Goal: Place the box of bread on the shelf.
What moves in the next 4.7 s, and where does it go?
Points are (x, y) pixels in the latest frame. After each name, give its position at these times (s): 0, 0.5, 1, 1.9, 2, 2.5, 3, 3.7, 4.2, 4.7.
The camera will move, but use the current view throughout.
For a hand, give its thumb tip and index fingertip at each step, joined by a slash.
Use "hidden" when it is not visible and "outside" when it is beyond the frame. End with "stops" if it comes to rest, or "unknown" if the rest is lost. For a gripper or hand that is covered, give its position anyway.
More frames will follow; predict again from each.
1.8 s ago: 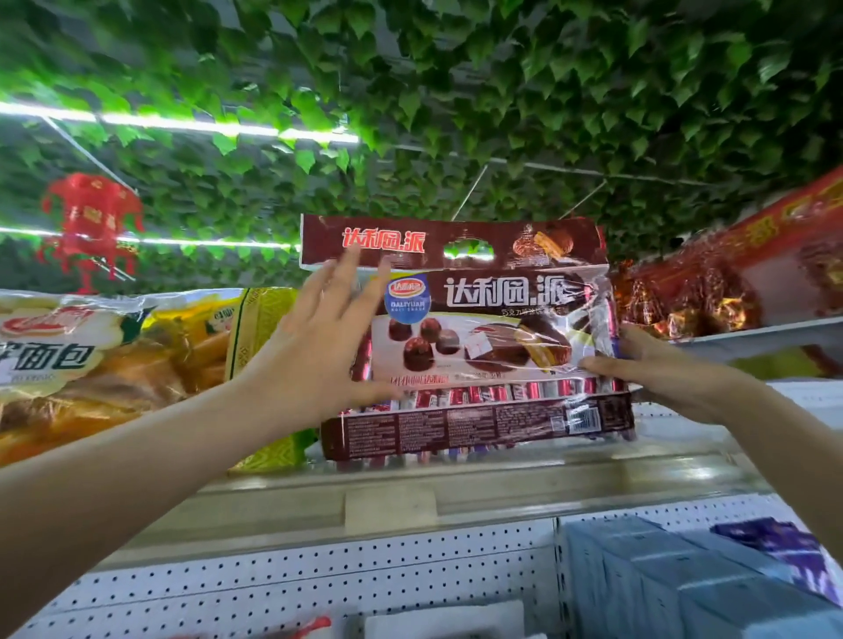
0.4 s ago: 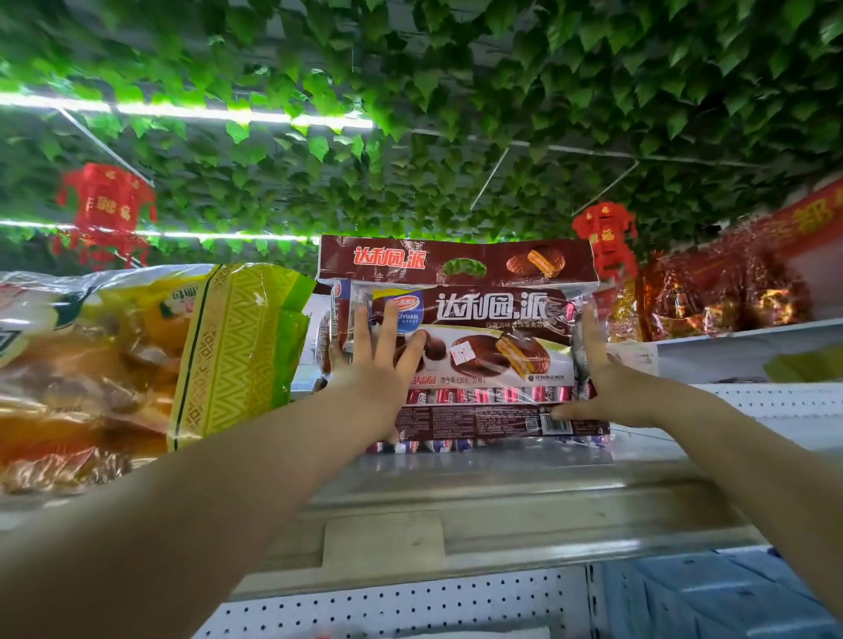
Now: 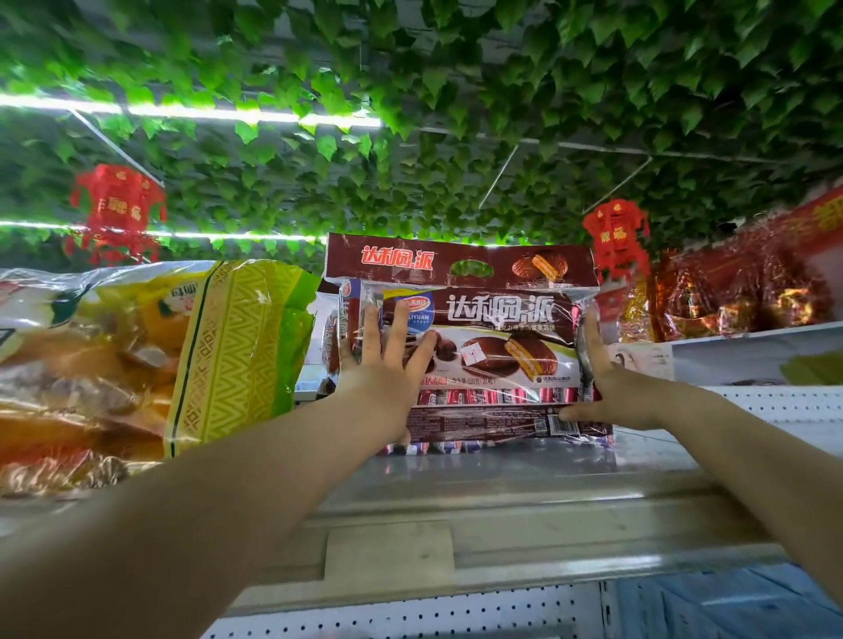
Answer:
brown and white chocolate pie bag: (468, 345) (468, 347) (315, 361) hidden hidden hidden hidden hidden hidden hidden
left hand: (404, 431)/(426, 324) (449, 389)/(439, 295) outside/(50, 261) unknown
right hand: (553, 415)/(588, 306) (539, 368)/(570, 288) (312, 331)/(328, 285) unknown

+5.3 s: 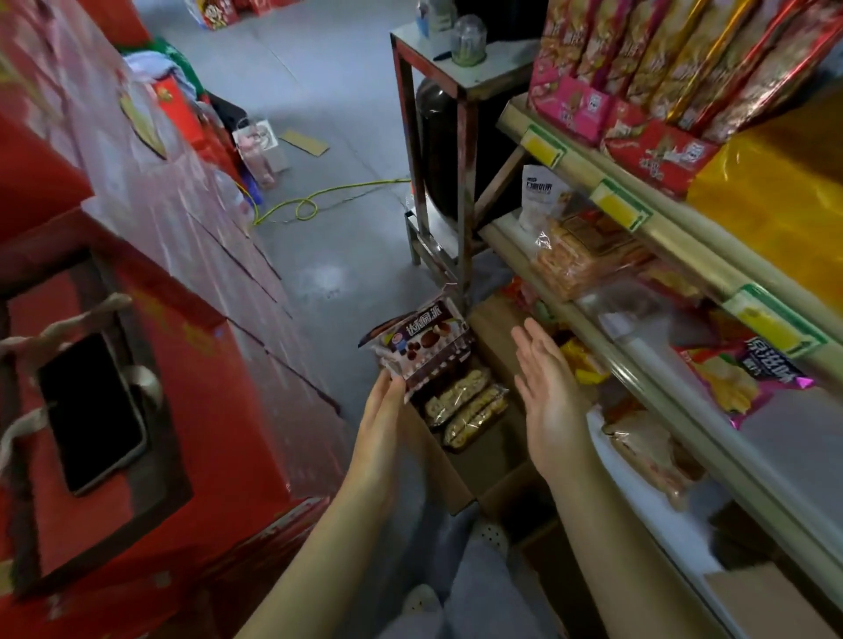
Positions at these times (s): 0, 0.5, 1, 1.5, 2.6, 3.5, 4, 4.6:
brown and white chocolate pie bag: (421, 341) (421, 341) (421, 341) (417, 341) (411, 352) (443, 403) (463, 405) (482, 425)
left hand: (400, 374)/(392, 362) (393, 386)/(375, 404) (390, 368)/(366, 376) (398, 351)/(379, 360) (392, 350)/(388, 349) (404, 372)/(410, 390) (402, 360)/(408, 387) (409, 377)/(410, 405)
right hand: (530, 342)/(525, 315) (462, 344)/(463, 335) (454, 345)/(467, 333) (452, 340)/(464, 331) (477, 333)/(489, 330) (488, 391)/(494, 402) (515, 393)/(529, 409) (549, 431)/(566, 432)

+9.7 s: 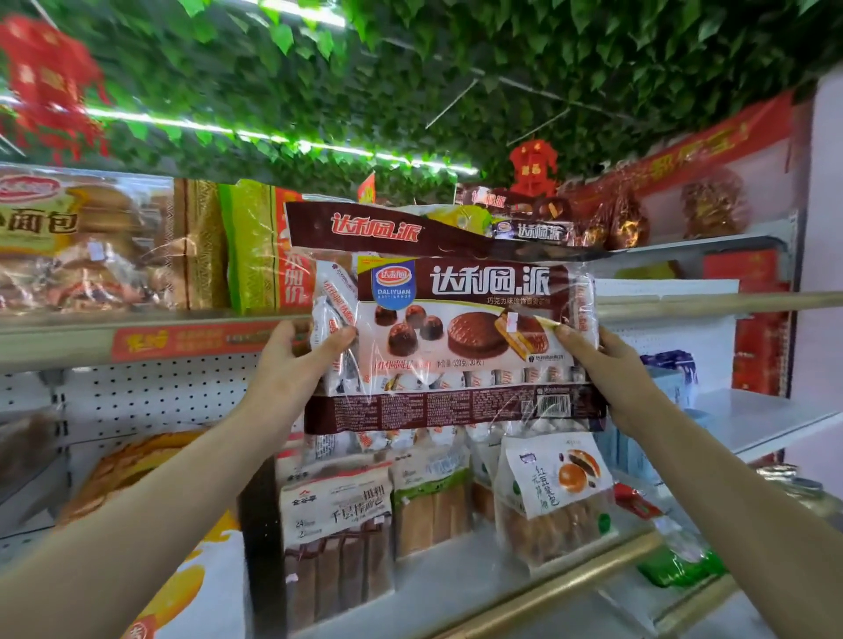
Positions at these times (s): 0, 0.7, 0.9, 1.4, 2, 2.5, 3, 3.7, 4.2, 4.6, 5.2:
brown and white chocolate pie bag: (450, 329) (565, 295) (558, 288) (559, 264) (574, 228) (571, 232) (562, 243) (562, 244) (544, 249) stops
left hand: (350, 323)/(333, 321) (519, 289)/(481, 289) (512, 278)/(479, 275) (517, 254)/(484, 251) (549, 221)/(513, 223) (550, 221)/(510, 220) (542, 237)/(522, 225) (558, 294)/(567, 236) (535, 294)/(547, 245) (525, 296)/(538, 245) (533, 278)/(538, 242)
right hand: (556, 330)/(555, 326) (648, 290)/(638, 286) (641, 279)/(629, 276) (641, 249)/(622, 247) (645, 224)/(639, 225) (638, 233)/(630, 230) (617, 245)/(613, 237) (596, 290)/(608, 232) (577, 286)/(590, 233) (571, 288)/(587, 233) (572, 276)/(582, 231)

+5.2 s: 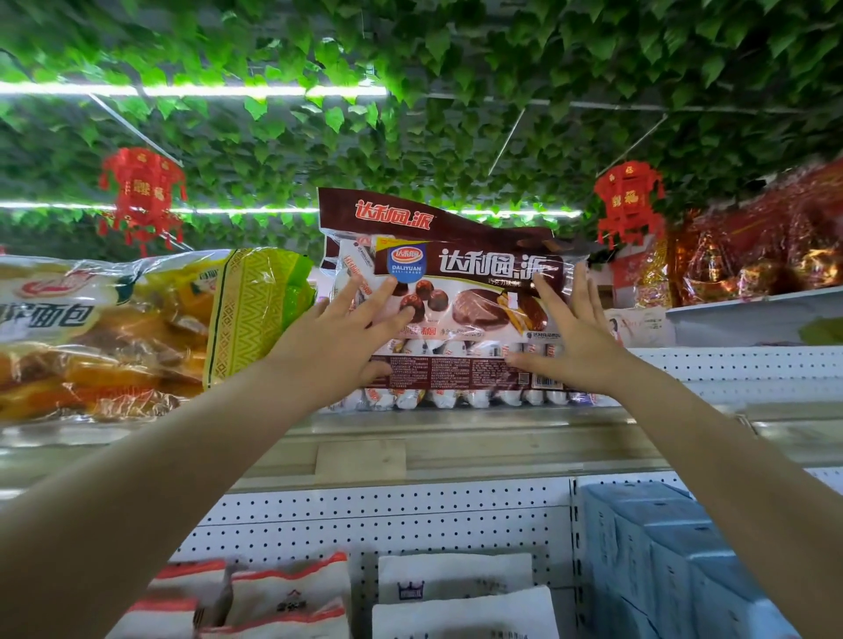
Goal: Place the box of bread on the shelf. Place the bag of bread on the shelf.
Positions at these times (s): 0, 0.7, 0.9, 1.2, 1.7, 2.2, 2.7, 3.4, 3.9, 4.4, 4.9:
brown and white chocolate pie bag: (454, 310) (436, 306) (436, 306) (436, 306) hidden hidden hidden hidden hidden hidden hidden
left hand: (394, 365)/(412, 297) (138, 353)/(166, 269) outside unknown
right hand: (504, 358)/(534, 270) (339, 330)/(347, 285) (100, 400)/(153, 337) outside unknown

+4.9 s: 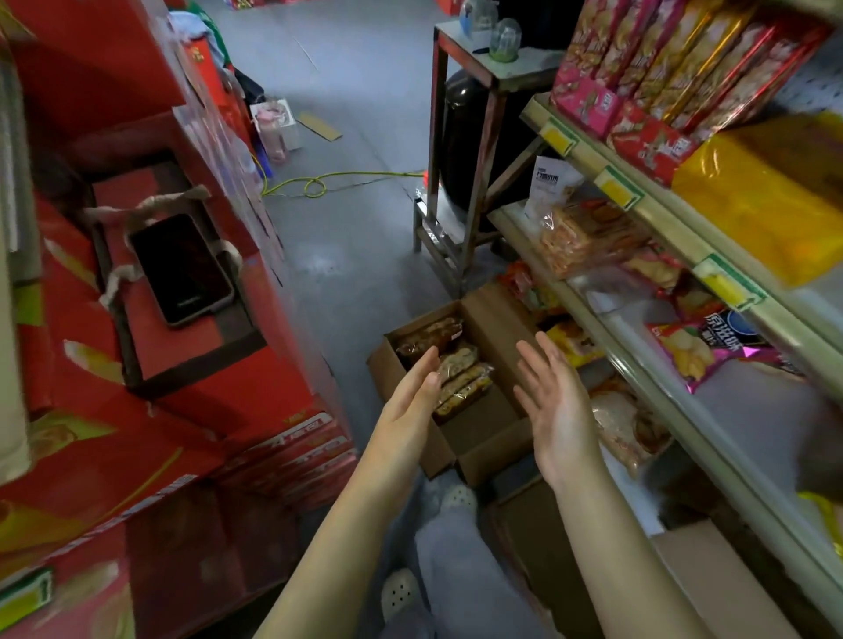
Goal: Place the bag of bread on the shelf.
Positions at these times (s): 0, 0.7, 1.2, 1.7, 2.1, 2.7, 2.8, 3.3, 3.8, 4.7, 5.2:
golden bread loaf in clear wrap: (464, 390) (464, 390) (464, 390) (464, 390) (464, 385) (468, 387) (470, 382) (491, 351) (474, 260) (575, 43) (601, 53)
left hand: (439, 371)/(438, 340) (442, 302)/(443, 303) (450, 352)/(447, 357) (457, 391)/(441, 383) (451, 411)/(436, 388) (443, 403)/(439, 387) (452, 390)/(437, 385) (456, 344)/(454, 357) (429, 256)/(422, 263) (515, 24)/(485, 8) (520, 60)/outside
right hand: (551, 351)/(538, 328) (520, 289)/(512, 291) (500, 345)/(498, 350) (479, 366)/(493, 371) (460, 370)/(474, 383) (474, 380)/(492, 384) (478, 377)/(495, 381) (509, 348)/(512, 357) (569, 246)/(528, 258) (672, 22)/(668, 28) outside/(665, 55)

